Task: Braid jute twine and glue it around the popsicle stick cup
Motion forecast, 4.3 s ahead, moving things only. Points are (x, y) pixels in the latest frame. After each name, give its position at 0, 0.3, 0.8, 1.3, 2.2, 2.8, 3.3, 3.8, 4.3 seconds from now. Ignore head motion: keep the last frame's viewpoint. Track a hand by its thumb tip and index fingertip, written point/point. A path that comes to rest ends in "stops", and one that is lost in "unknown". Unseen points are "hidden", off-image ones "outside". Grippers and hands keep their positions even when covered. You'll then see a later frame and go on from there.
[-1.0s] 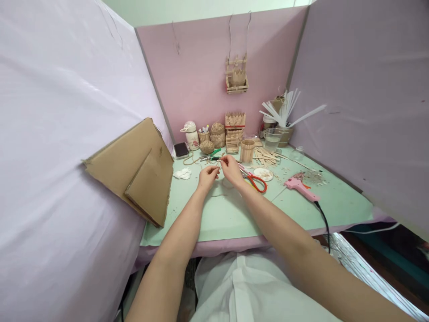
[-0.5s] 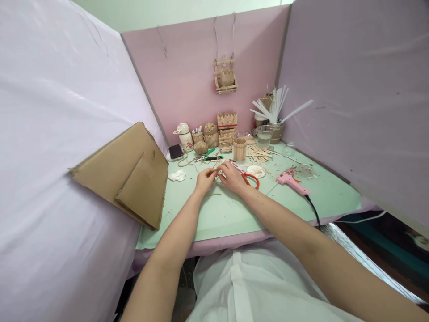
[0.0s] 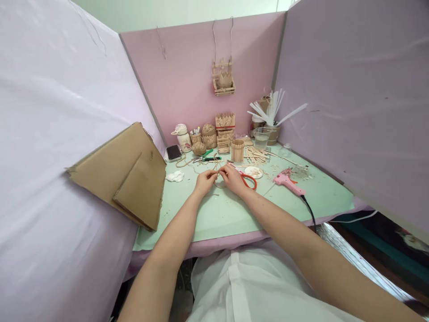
right hand: (221, 171)/(219, 174) (220, 171)/(219, 173) (221, 171)/(220, 172) (221, 172)/(219, 173) (220, 171)/(219, 175) (220, 173)/(219, 173) (220, 172)/(220, 175) (222, 170)/(222, 172) (229, 164)/(229, 167)

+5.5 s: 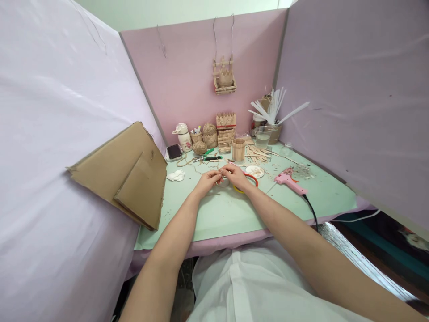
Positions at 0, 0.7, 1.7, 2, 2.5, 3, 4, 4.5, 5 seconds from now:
left hand: (223, 174)/(224, 177) (203, 163)/(202, 165) (222, 173)/(222, 174) (222, 174)/(222, 177) (222, 174)/(222, 177) (222, 174)/(222, 176) stops
right hand: (221, 170)/(222, 175) (219, 175)/(216, 177) (221, 170)/(218, 174) (222, 170)/(222, 173) (228, 164)/(230, 168) (230, 163)/(231, 168) (221, 171)/(221, 172) (222, 170)/(222, 171) (222, 170)/(224, 167)

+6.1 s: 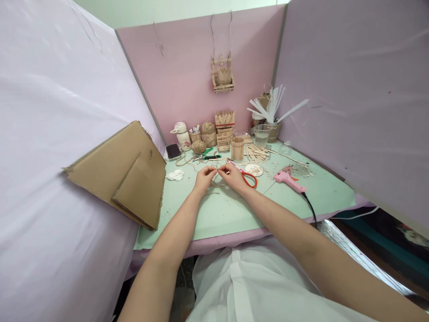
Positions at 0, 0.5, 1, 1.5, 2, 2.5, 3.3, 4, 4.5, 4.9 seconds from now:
left hand: (218, 170)/(216, 170) (218, 171)/(217, 170) (218, 171)/(217, 173) (220, 170)/(218, 172) (225, 173)/(222, 176) (221, 172)/(221, 171) (225, 175)/(224, 175) (218, 172)/(218, 173) stops
right hand: (220, 171)/(219, 172) (220, 170)/(220, 172) (220, 173)/(220, 174) (219, 171)/(219, 172) (227, 164)/(227, 167) (224, 163)/(222, 171) (224, 163)/(224, 170) (221, 172)/(219, 173) stops

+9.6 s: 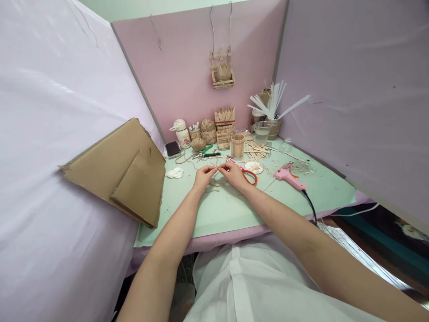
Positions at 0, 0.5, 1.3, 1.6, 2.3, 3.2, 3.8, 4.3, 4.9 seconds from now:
left hand: (217, 169)/(217, 169) (218, 169)/(217, 171) (217, 169)/(216, 171) (218, 168)/(217, 171) (226, 172)/(222, 174) (221, 169)/(221, 170) (225, 173)/(224, 173) (218, 168)/(217, 169) (219, 169)/(219, 171)
right hand: (219, 168)/(218, 169) (220, 169)/(219, 170) (219, 169)/(218, 170) (219, 169)/(219, 170) (227, 162)/(228, 165) (221, 164)/(221, 169) (230, 158)/(230, 164) (220, 167)/(221, 168) (221, 167)/(220, 170)

